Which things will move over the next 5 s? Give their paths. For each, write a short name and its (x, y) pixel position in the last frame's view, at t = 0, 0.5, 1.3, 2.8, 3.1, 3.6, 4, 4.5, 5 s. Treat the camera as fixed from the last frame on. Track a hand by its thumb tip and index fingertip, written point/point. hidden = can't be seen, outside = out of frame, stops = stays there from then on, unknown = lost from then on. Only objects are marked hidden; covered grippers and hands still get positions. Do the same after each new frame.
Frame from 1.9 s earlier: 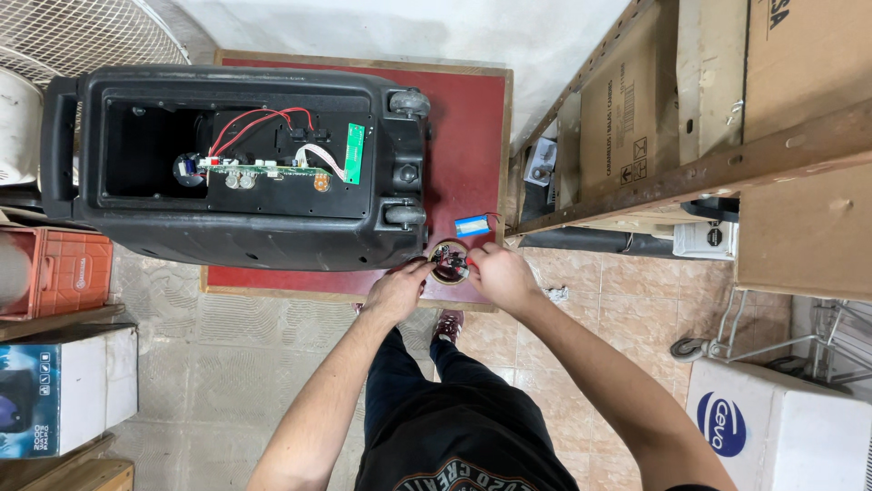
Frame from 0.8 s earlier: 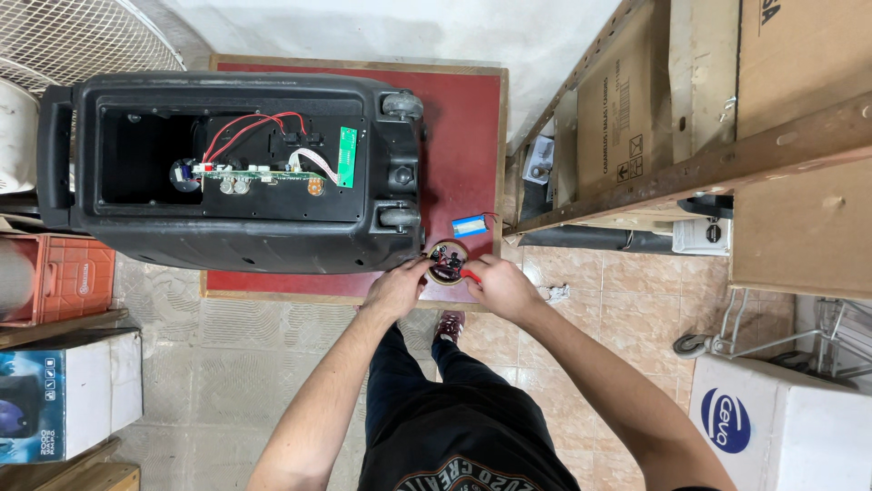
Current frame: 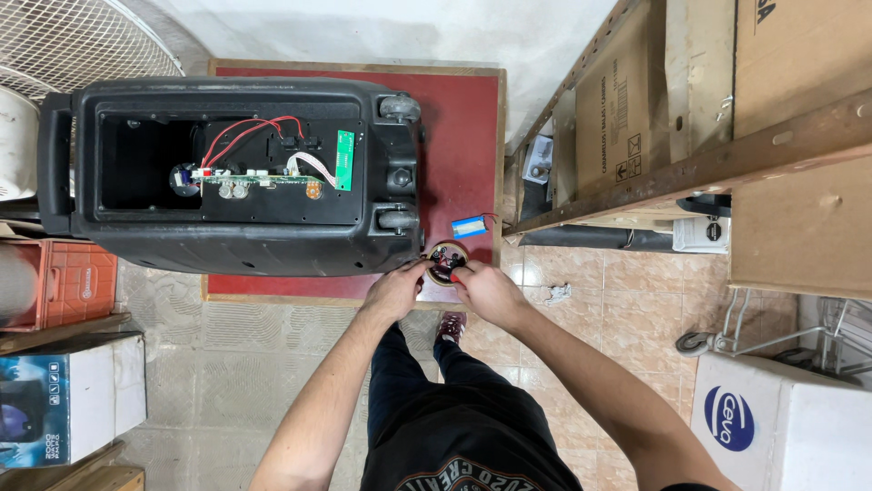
red-handled screwdriver: (455, 278) (458, 276) (457, 276) (492, 267) (477, 275) (489, 274) (477, 296) (479, 305) (485, 308)
left hand: (417, 287)/(433, 263) (420, 284)/(432, 257) (419, 285)/(430, 257) (424, 277)/(436, 266) (425, 282)/(434, 278) (439, 275)/(444, 267) (466, 266)/(473, 266) (450, 288)/(445, 278) (442, 279)/(444, 279)
right hand: (457, 287)/(455, 276) (462, 284)/(460, 275) (460, 284)/(457, 274) (496, 275)/(491, 256) (477, 282)/(476, 265) (482, 272)/(487, 266) (468, 267)/(467, 269) (474, 279)/(472, 273) (479, 284)/(475, 279)

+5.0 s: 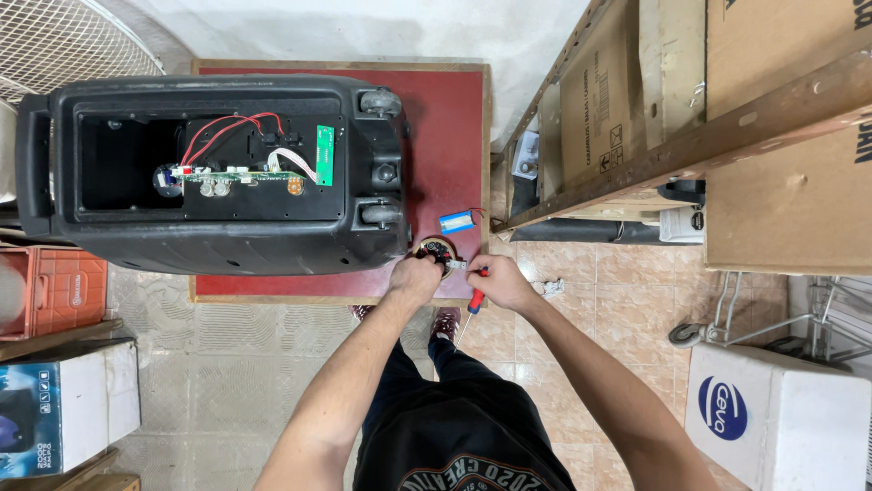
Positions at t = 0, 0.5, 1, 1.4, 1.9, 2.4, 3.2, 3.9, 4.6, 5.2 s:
red-handled screwdriver: (474, 304) (475, 305) (477, 305) (477, 305) (477, 306) (478, 307) (478, 308) (480, 307) (458, 291) (441, 274)
left hand: (432, 277)/(434, 277) (431, 280)/(434, 282) (438, 280)/(441, 277) (433, 280)/(437, 281) (440, 284)/(440, 270) (434, 283)/(437, 284) (437, 277)/(439, 281) (436, 282)/(436, 289) (443, 272)/(449, 264) (418, 242)/(423, 229)
right hand: (467, 281)/(464, 275) (469, 281)/(466, 276) (471, 280)/(469, 274) (471, 279)/(469, 274) (470, 282)/(469, 275) (471, 283)/(469, 276) (472, 284)/(470, 278) (474, 284)/(472, 277) (452, 264)/(448, 265) (433, 240)/(427, 229)

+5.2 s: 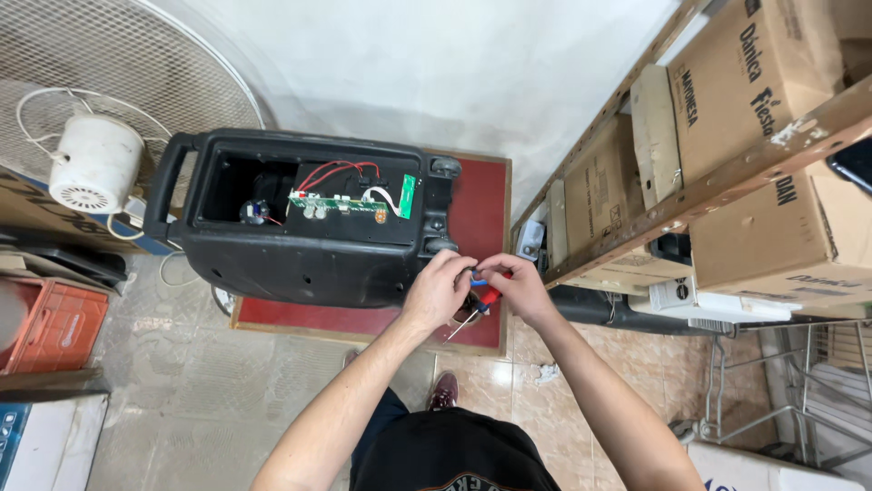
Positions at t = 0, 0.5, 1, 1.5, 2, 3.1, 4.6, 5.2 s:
red-handled screwdriver: (484, 303) (432, 259) (427, 236) (421, 221) (426, 232) (408, 235) (402, 232) (396, 236)
small green circuit board with white ribbon cable: (406, 196) (406, 196) (406, 196) (406, 197) (402, 216) (389, 205) stops
left hand: (469, 273)/(474, 263) (390, 233)/(391, 227) (400, 235)/(398, 230) (399, 231)/(396, 222) (396, 233)/(393, 221) (393, 207)/(392, 187) (390, 208)/(387, 196) (389, 207)/(384, 196)
right hand: (479, 274)/(475, 266) (435, 229)/(431, 220) (423, 208)/(420, 200) (413, 195)/(411, 188) (418, 204)/(415, 196) (407, 206)/(402, 197) (403, 197)/(399, 182) (400, 202)/(393, 191)

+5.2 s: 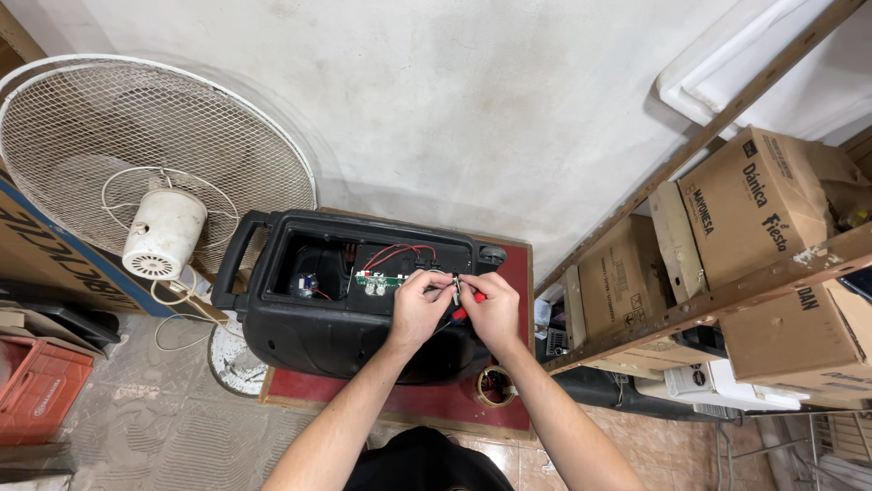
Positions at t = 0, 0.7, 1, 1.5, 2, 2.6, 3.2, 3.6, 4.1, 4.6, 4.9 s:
left hand: (454, 288)/(451, 278) (453, 286)/(453, 277) (453, 286)/(454, 277) (454, 284)/(454, 275) (446, 286)/(448, 279) (446, 282)/(448, 276) (448, 284)/(445, 279) (443, 280)/(443, 274) (450, 286)/(447, 280) (446, 282)/(443, 277) (437, 276)/(437, 272)
right hand: (464, 284)/(459, 274) (466, 286)/(459, 277) (465, 284)/(457, 275) (464, 293)/(457, 272) (458, 287)/(455, 267) (457, 286)/(453, 268) (455, 286)/(451, 267) (455, 285)/(451, 266) (457, 286)/(452, 265) (456, 285)/(449, 266) (466, 279)/(467, 256)

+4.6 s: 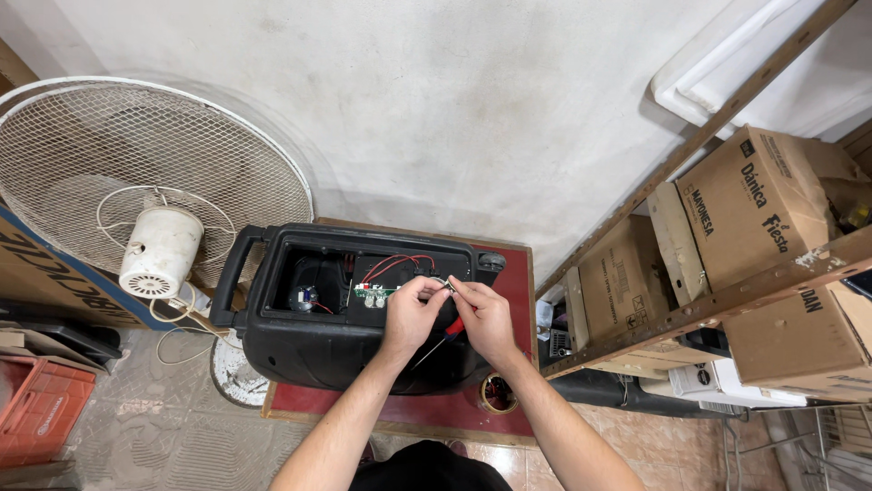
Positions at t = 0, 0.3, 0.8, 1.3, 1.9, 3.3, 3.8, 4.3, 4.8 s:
red-handled screwdriver: (452, 329) (461, 323) (507, 269) (506, 272) (501, 273) (500, 274) (501, 283) (492, 278) (491, 275)
small green circuit board with white ribbon cable: (448, 286) (449, 288) (458, 300) (457, 299) (457, 298) (454, 298) stops
right hand: (456, 295)/(448, 276) (466, 288)/(466, 265) (510, 278)/(507, 263) (511, 280)/(506, 265) (513, 283)/(504, 269) (504, 280)/(502, 262) (514, 289)/(504, 281) (499, 282)/(493, 276) (499, 283)/(492, 271)

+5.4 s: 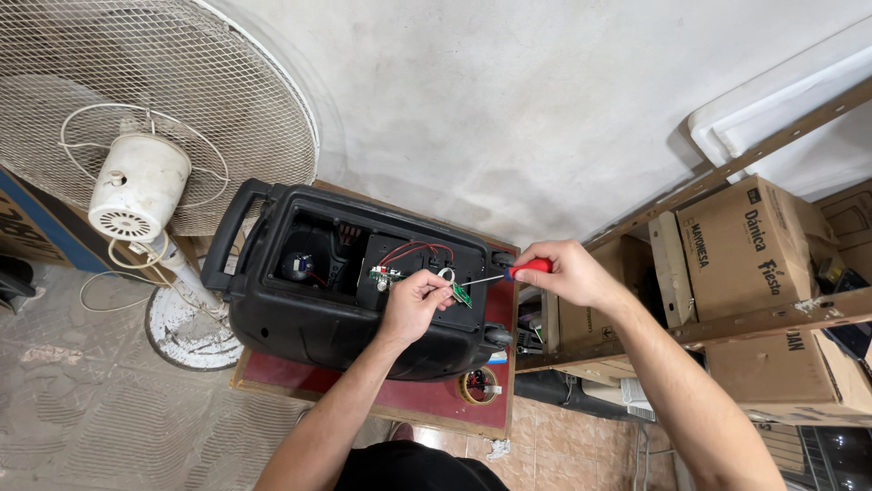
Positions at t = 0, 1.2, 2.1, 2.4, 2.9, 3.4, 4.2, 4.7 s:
red-handled screwdriver: (516, 271) (514, 240) (501, 227) (495, 227) stops
small green circuit board with white ribbon cable: (461, 293) (462, 264) (458, 262) (459, 265) (456, 269) stops
left hand: (448, 290)/(451, 285) (450, 250)/(450, 246) (445, 252)/(443, 245) (444, 256)/(443, 250) stops
right hand: (517, 274)/(513, 267) (515, 252)/(511, 237) (505, 237)/(499, 224) (498, 233)/(492, 225) (505, 233)/(503, 217) (492, 224)/(489, 215) (487, 224)/(486, 214) (509, 229)/(500, 209)

